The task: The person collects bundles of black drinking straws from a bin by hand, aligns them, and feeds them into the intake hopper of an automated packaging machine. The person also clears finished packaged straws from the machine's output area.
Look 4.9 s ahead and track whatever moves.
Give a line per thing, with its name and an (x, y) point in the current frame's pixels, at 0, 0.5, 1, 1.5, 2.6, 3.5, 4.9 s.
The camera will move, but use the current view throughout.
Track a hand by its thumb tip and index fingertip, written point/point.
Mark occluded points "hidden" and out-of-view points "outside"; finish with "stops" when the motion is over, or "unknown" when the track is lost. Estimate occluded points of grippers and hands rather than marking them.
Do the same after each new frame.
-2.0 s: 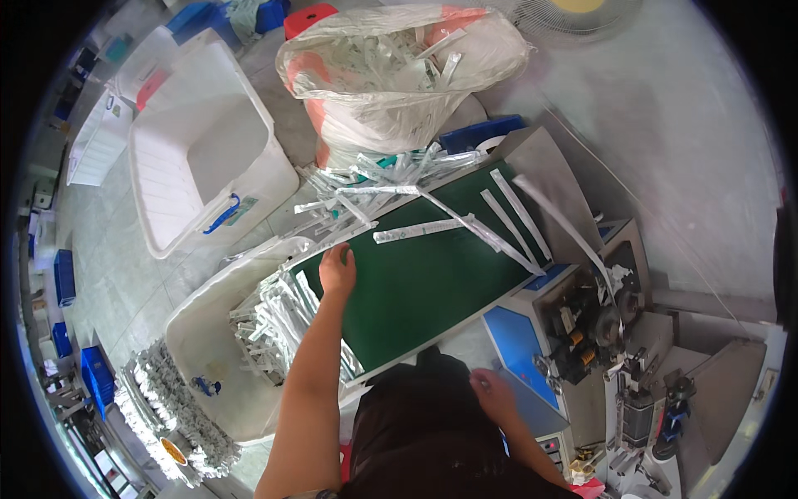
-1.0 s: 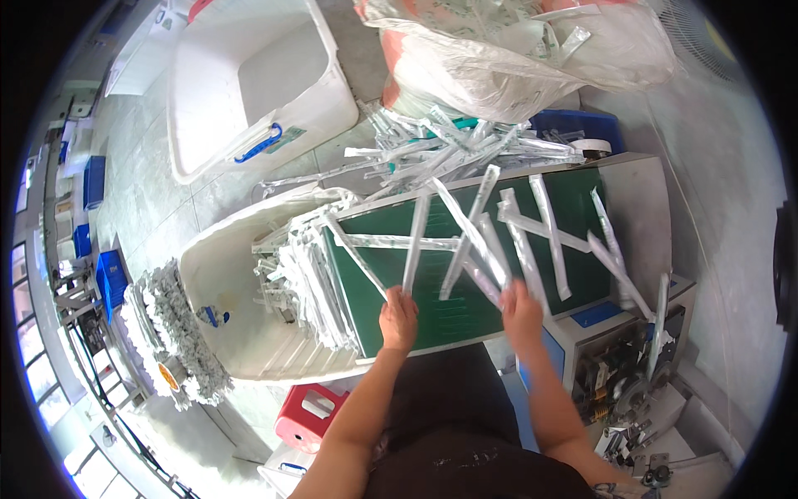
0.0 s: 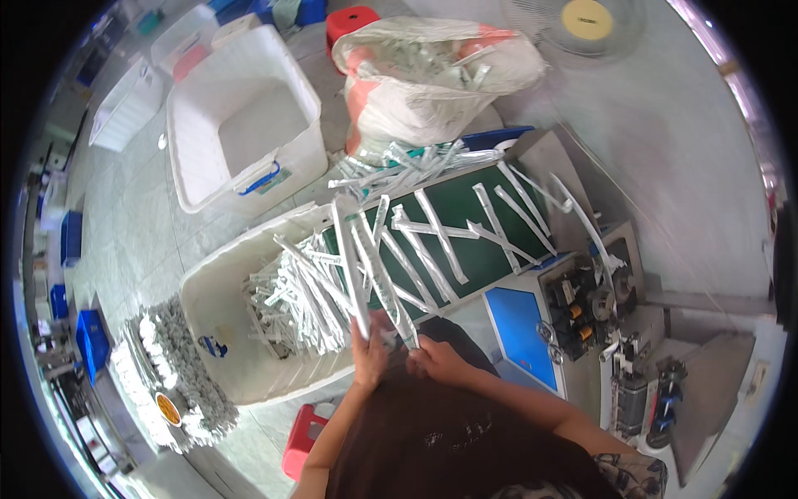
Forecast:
bunch of white straw wrappers: (369, 274) (505, 306) (559, 431) (569, 450) (582, 447) (565, 446) (564, 438)
left hand: (376, 322)/(380, 316) (492, 360)/(496, 357) (552, 441)/(552, 436) (598, 433)/(587, 438) (602, 440)/(598, 436) (579, 441)/(572, 439) (578, 437)/(567, 444)
right hand: (414, 350)/(411, 350) (497, 390)/(497, 374) (560, 433)/(545, 431) (565, 450)/(551, 447) (571, 458)/(565, 460) (544, 468)/(541, 469) (551, 456)/(542, 455)

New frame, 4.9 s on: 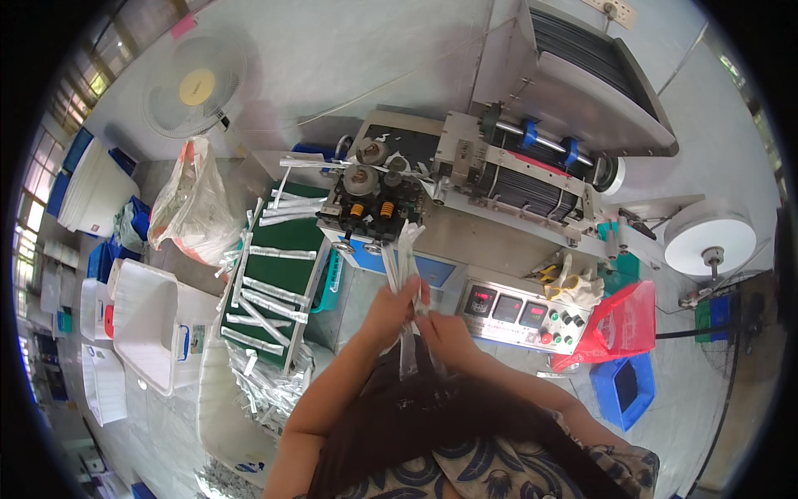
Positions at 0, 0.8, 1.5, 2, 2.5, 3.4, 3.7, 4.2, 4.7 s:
bunch of white straw wrappers: (408, 297) (415, 301) (423, 307) (433, 307) (427, 314) (471, 309) (493, 327) (478, 289) (548, 291)
small bunch of black straws: hidden (388, 249) (441, 246) (458, 246) (534, 248) (574, 289) (560, 304) (668, 374) (585, 307)
left hand: (415, 282)/(425, 299) (421, 306)/(421, 326) (423, 321)/(427, 344) (437, 325)/(436, 346) (431, 328)/(428, 346) (467, 320)/(457, 345) (491, 335)/(476, 353) (482, 315)/(474, 316) (551, 324)/(543, 327)
right hand: (419, 324)/(426, 331) (433, 225)/(420, 222) (479, 218)/(480, 210) (459, 237)/(451, 255) (510, 243)/(500, 234) (557, 264)/(550, 265) (552, 287)/(544, 297) (690, 358)/(679, 358) (593, 284)/(586, 280)

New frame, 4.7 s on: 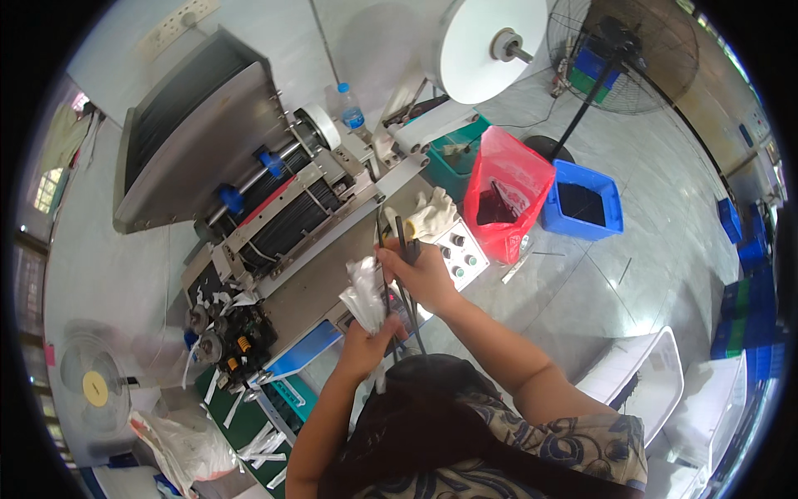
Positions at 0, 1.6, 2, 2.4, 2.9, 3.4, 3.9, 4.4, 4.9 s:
bunch of white straw wrappers: (364, 297) (321, 372) (328, 396) (338, 396) (350, 393) (362, 373) (293, 416) (266, 408) (210, 434)
small bunch of black straws: (401, 277) (320, 337) (320, 357) (326, 355) (351, 340) (368, 321) (313, 341) (283, 394) (227, 434)
single black straw: hidden hidden (327, 343) (333, 340) (453, 193) hidden hidden hidden hidden
left hand: (396, 318)/(396, 325) (354, 376)/(380, 378) (357, 399)/(376, 392) (367, 395)/(379, 388) (375, 393)/(382, 395) (384, 382)/(403, 381) (250, 422)/(255, 406) (272, 407)/(288, 397) (212, 439)/(219, 427)
right hand: (382, 254)/(378, 254) (307, 321)/(296, 316) (308, 355)/(305, 352) (317, 330)/(320, 326) (489, 160)/(486, 162) (352, 323)/(343, 306) (291, 352)/(285, 339) (283, 413)/(278, 404) (228, 437)/(221, 431)

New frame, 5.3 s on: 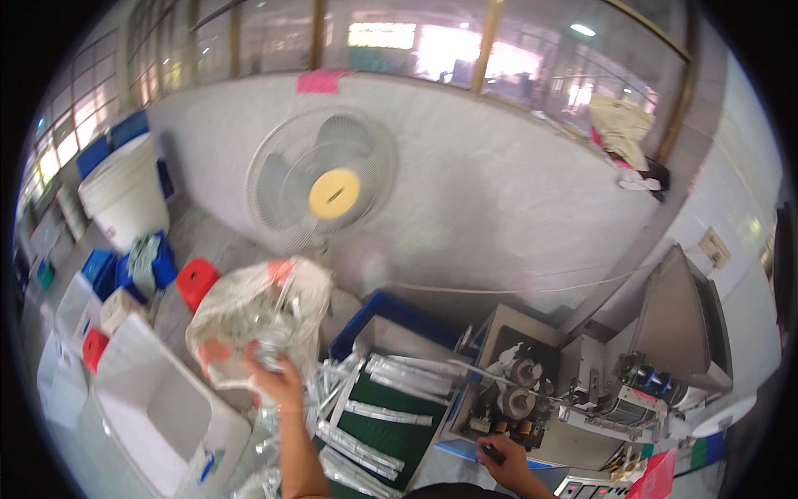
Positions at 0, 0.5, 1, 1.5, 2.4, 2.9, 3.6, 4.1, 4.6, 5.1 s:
small bunch of black straws: (494, 454) (531, 450) (573, 445) (728, 331) hidden hidden hidden hidden hidden hidden
left hand: (278, 353)/(252, 343) (417, 392)/(415, 383) (519, 481)/(522, 467) outside/(540, 492) outside outside unknown
right hand: (480, 454)/(481, 442) (515, 443)/(505, 441) (568, 452)/(561, 445) (727, 342)/(727, 339) (709, 346)/(706, 333) outside outside unknown

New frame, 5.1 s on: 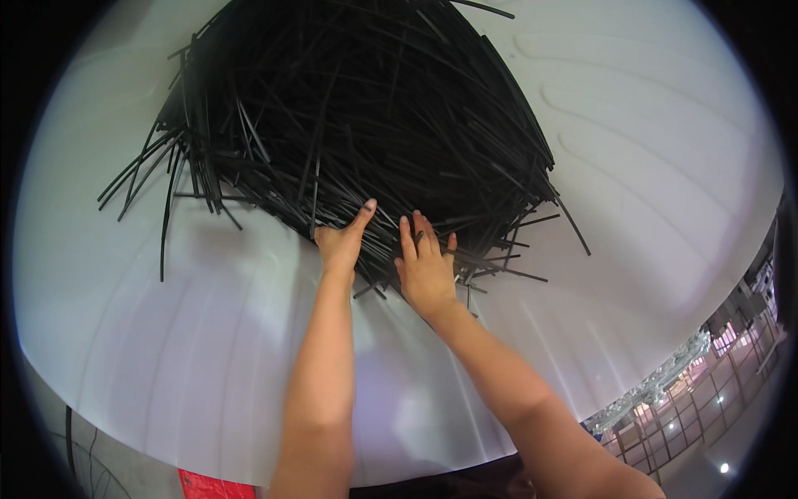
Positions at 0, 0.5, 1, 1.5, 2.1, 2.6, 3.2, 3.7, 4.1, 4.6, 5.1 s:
large bundle of black straws: (355, 206) (342, 211) (337, 214) (336, 225) (347, 299) (433, 237) (417, 242) (570, 323) (465, 300) (426, 229) (416, 222)
left hand: (375, 203)/(337, 211) (341, 218)/(326, 224) (331, 247)/(336, 240) (347, 269)/(348, 241) (399, 329)/(372, 296) (422, 254)/(375, 208) (403, 271)/(383, 229) (374, 326)/(365, 246) (407, 355)/(401, 312) (391, 246)/(374, 214) (392, 240)/(363, 210)
right hand: (400, 261)/(406, 220) (356, 174)/(367, 131) (348, 202)/(379, 158) (352, 220)/(371, 160) (396, 321)/(388, 245) (448, 240)/(430, 195) (404, 261)/(419, 203) (430, 340)/(493, 159) (432, 355)/(429, 300) (478, 226)/(460, 212) (465, 299)/(487, 301)

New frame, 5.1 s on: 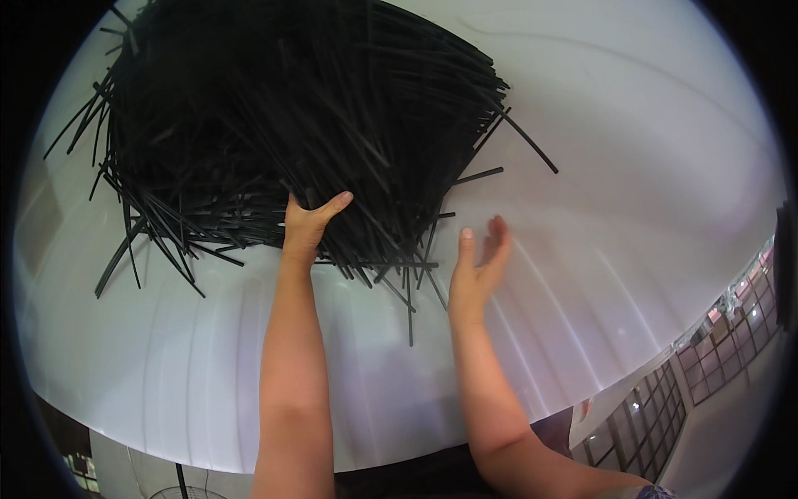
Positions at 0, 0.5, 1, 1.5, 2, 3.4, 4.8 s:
large bundle of black straws: (343, 168) (344, 166) (350, 168) (327, 217) (250, 202) (428, 225) outside
left hand: (349, 196)/(321, 177) (348, 196)/(327, 177) (365, 215)/(323, 175) (359, 285)/(341, 243) (314, 320)/(296, 235) (457, 296)/(438, 211) outside
right hand: (464, 231)/(505, 222) (359, 226)/(420, 168) (387, 222)/(393, 165) (357, 303)/(369, 225) (317, 325)/(355, 172) (388, 305)/(430, 214) outside

